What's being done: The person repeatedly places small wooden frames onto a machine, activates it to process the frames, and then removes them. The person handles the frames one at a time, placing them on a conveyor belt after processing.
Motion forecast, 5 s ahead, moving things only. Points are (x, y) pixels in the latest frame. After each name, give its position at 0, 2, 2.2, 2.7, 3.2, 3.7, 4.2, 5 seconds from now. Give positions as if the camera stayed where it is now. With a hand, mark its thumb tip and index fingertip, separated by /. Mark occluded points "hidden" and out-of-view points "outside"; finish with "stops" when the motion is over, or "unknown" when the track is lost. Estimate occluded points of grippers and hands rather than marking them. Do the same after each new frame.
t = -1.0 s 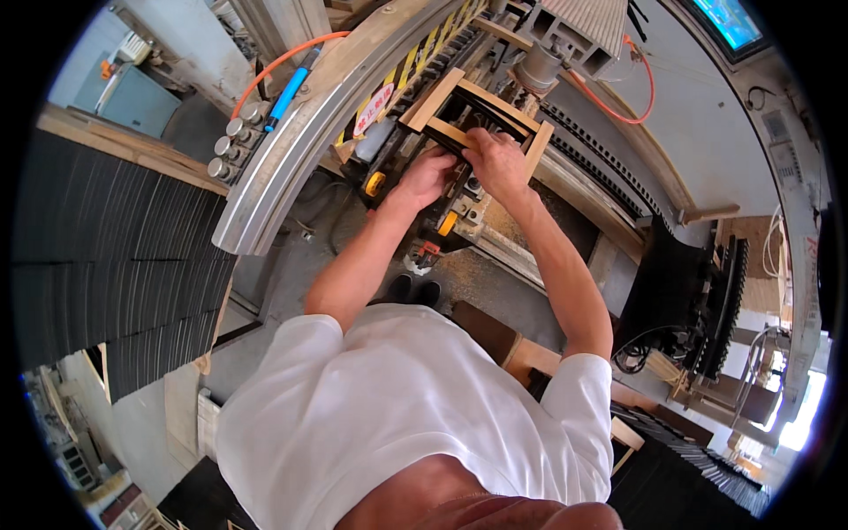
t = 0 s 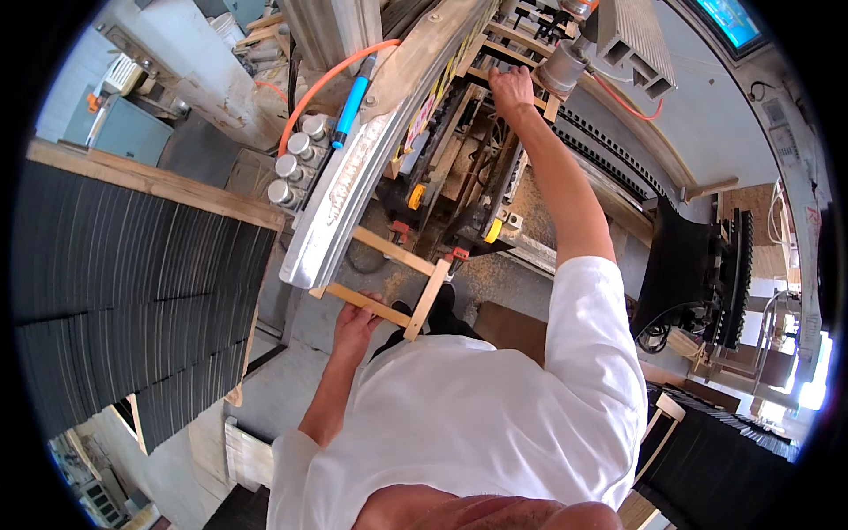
small wooden frame with black edges: (382, 280) (333, 293) (317, 310) (221, 422) (117, 421) stops
small wooden frame with black edges: (510, 66) (507, 49) (512, 48) stops
left hand: (371, 307)/(370, 293) (341, 325)/(336, 313) (326, 346)/(319, 330) (243, 461)/(229, 439) (117, 442)/(117, 428) (111, 457)/(104, 442) (352, 341)/(360, 335) (500, 130)/(502, 134)
right hand: (507, 91)/(504, 80) (509, 60)/(501, 51) (507, 54)/(506, 51) (497, 42)/(506, 37) (319, 333)/(314, 327) (367, 338)/(365, 323) (633, 421)/(656, 409) (652, 468)/(666, 458)

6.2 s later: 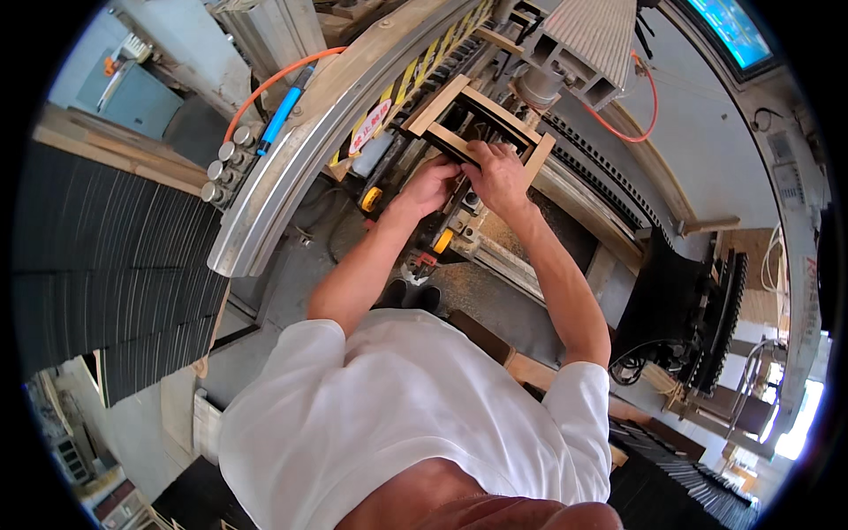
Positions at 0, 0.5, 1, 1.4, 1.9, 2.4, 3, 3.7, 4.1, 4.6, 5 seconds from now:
small wooden frame with black edges: (474, 143) (416, 210) (335, 277) (322, 273) (334, 270) (319, 282) (188, 368) (88, 336) (82, 366) (84, 366) (86, 377)
small wooden frame with black edges: (480, 132) (483, 99) (495, 73) (500, 60) stops
left hand: (458, 164)/(466, 152) (399, 239)/(404, 220) (319, 305)/(324, 289) (308, 298)/(313, 288) (330, 289)/(329, 282) (322, 297)/(322, 290) (206, 400)/(194, 385) (85, 362)/(92, 359) (105, 356)/(85, 346) (108, 363)/(87, 348) (95, 364)/(76, 358)
right hand: (473, 165)/(473, 147) (481, 124)/(480, 108) (486, 91)/(483, 79) (493, 74)/(488, 66) (489, 73)/(482, 66) (490, 73)/(487, 66) (479, 61)/(485, 51) (336, 199)/(341, 191) (373, 235)/(376, 225) (364, 256)/(366, 240) (472, 319)/(477, 296)

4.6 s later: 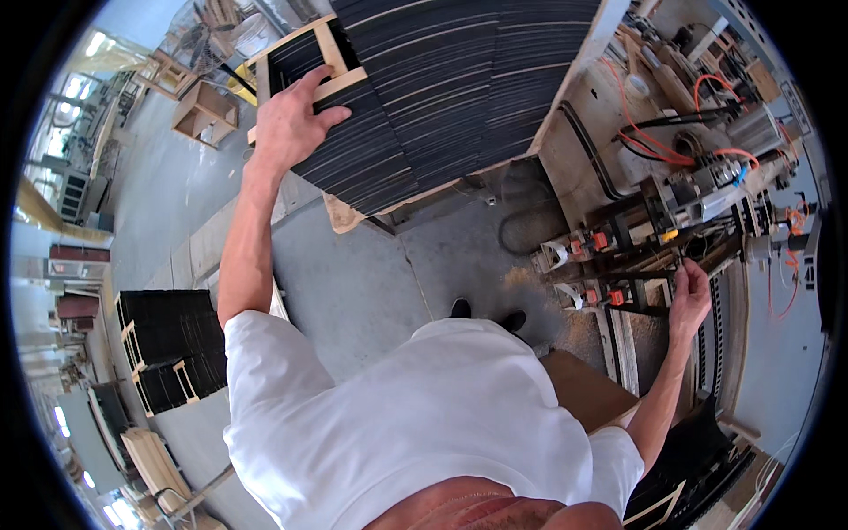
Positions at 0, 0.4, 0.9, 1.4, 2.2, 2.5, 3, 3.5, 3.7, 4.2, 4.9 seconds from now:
small wooden frame with black edges: (755, 219) (755, 219) (755, 219) (755, 219) (725, 235) (723, 254) (704, 272) (675, 266) (660, 257) (641, 258) (609, 271)
small wooden frame with black edges: hidden hidden (646, 520) (642, 518) (749, 295) (730, 251) (731, 229) (742, 214) (742, 213) (742, 211) (738, 203)
left hand: (345, 109)/(330, 67) (371, 82)/(346, 45) (664, 277)/(664, 270) (726, 214)/(715, 215) (706, 247)/(703, 246) (704, 251)/(708, 248) (671, 264)/(671, 258) (617, 275)/(619, 266) (601, 267)/(600, 259) (585, 259)/(585, 255) (561, 271)/(554, 266)
right hand: (683, 271)/(686, 263) (729, 347)/(738, 336) (651, 511)/(661, 512) (626, 522)/(633, 524) (736, 317)/(743, 306) (717, 267)/(722, 260) (721, 240)/(725, 232) (734, 225)/(737, 217) (735, 218)/(736, 212) (735, 217)/(736, 212) (732, 212)/(732, 208)

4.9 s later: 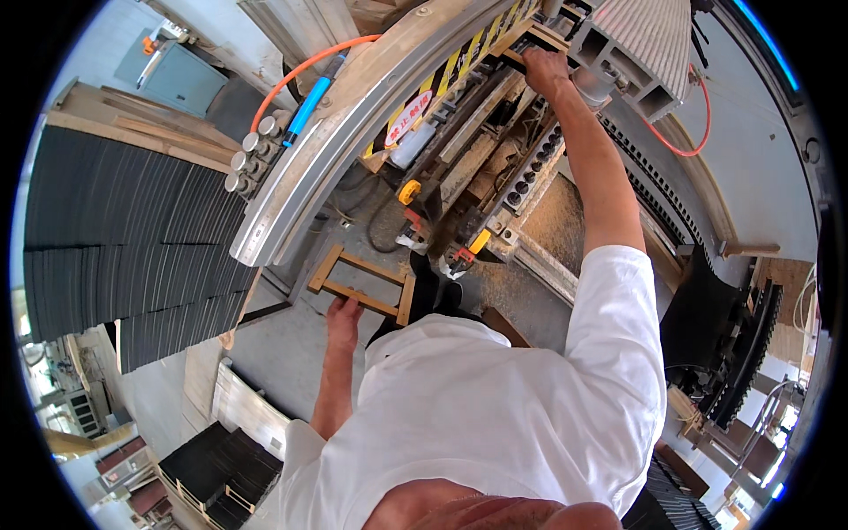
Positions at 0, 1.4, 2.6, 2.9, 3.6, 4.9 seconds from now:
small wooden frame with black edges: (362, 284) (103, 366) (106, 345) stops
small wooden frame with black edges: (537, 50) (548, 60) (548, 60) (548, 60) (548, 60) (479, 180)
small wooden frame with black edges: hidden hidden (564, 508) (568, 512) (638, 468) (516, 128)
left hand: (352, 295)/(353, 288) (103, 358)/(104, 348) (355, 293)/(358, 296) (400, 278)/(402, 274) (531, 80)/(525, 89) (471, 180)/(478, 171)
right hand: (536, 68)/(534, 62) (367, 219)/(361, 209) (557, 496)/(578, 502) (548, 513)/(563, 512) (591, 502)/(613, 496) (512, 167)/(517, 153)

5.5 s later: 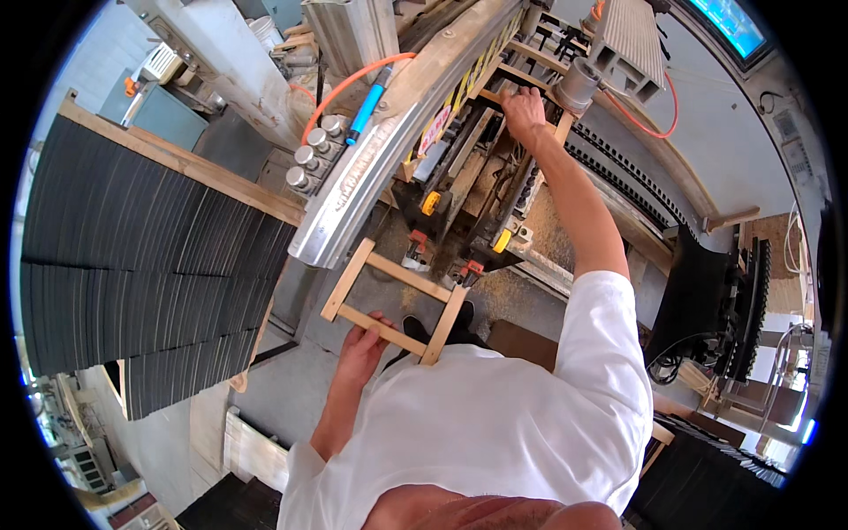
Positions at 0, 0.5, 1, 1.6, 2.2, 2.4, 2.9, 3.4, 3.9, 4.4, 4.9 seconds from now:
small wooden frame with black edges: (395, 302) (365, 311) (378, 294) (371, 306) (147, 434) (118, 417) (107, 356) (104, 373) (109, 387) stops
small wooden frame with black edges: (527, 98) (528, 69) (528, 66) (532, 69) (518, 69) (534, 72) stops
small wooden frame with black edges: hidden hidden hidden hidden hidden hidden hidden hidden hidden (624, 474) (672, 414)
left hand: (375, 327)/(381, 315) (351, 334)/(354, 325) (366, 313)/(369, 307) (368, 315)/(368, 307) (156, 465)/(152, 450) (122, 453)/(122, 439) (100, 369)/(97, 369) (134, 371)/(110, 356) (288, 336)/(287, 320) (484, 248)/(484, 234) (517, 92)/(512, 102)
right hand: (514, 113)/(511, 100) (526, 82)/(522, 77) (522, 81)/(519, 78) (524, 82)/(524, 75) (506, 67)/(508, 59) (507, 68)/(513, 58) (426, 262)/(424, 251) (436, 295)/(436, 278) (637, 412)/(653, 401) (612, 478)/(629, 468) (642, 445)/(663, 433)

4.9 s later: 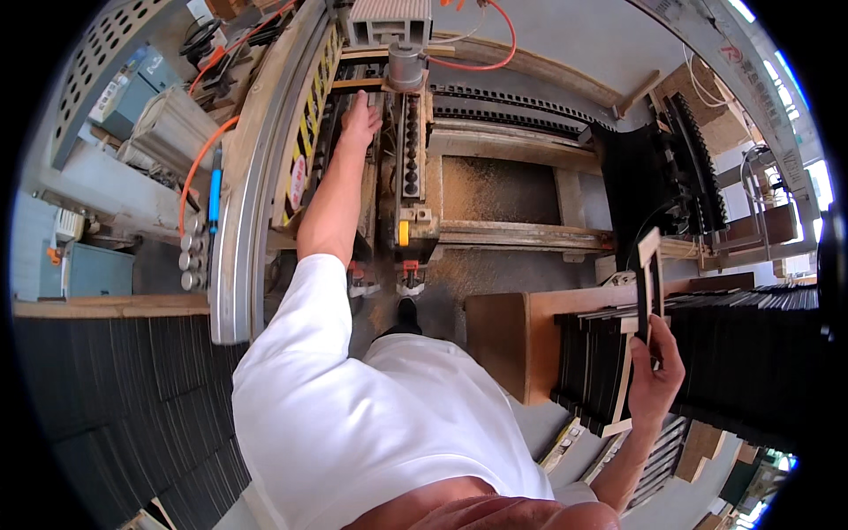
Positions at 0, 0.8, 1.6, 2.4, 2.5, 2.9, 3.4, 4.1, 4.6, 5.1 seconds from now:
small wooden frame with black edges: (364, 69) (387, 141) (358, 239) (330, 316) (332, 312) (338, 305) (342, 308) (270, 412) outside (148, 495)
small wooden frame with black edges: (651, 298) (391, 124) (362, 116) (362, 67) (359, 65) (360, 62) (351, 66) (378, 64) (308, 112) (308, 112)
left hand: (360, 92)/(364, 103) (377, 166)/(378, 158) (352, 270)/(350, 258) (326, 345)/(327, 337) (328, 339)/(329, 333) (337, 333)/(337, 328) (340, 330)/(340, 328) (282, 440)/(277, 431) outside outside
right hand: (637, 343)/(652, 320) (400, 155)/(393, 144) (370, 138)/(360, 128) (365, 81)/(360, 77) (362, 81)/(358, 77) (360, 82)/(354, 75) (356, 83)/(348, 73) (359, 70)/(357, 54) (293, 219)/(283, 197) (322, 309)/(307, 289)

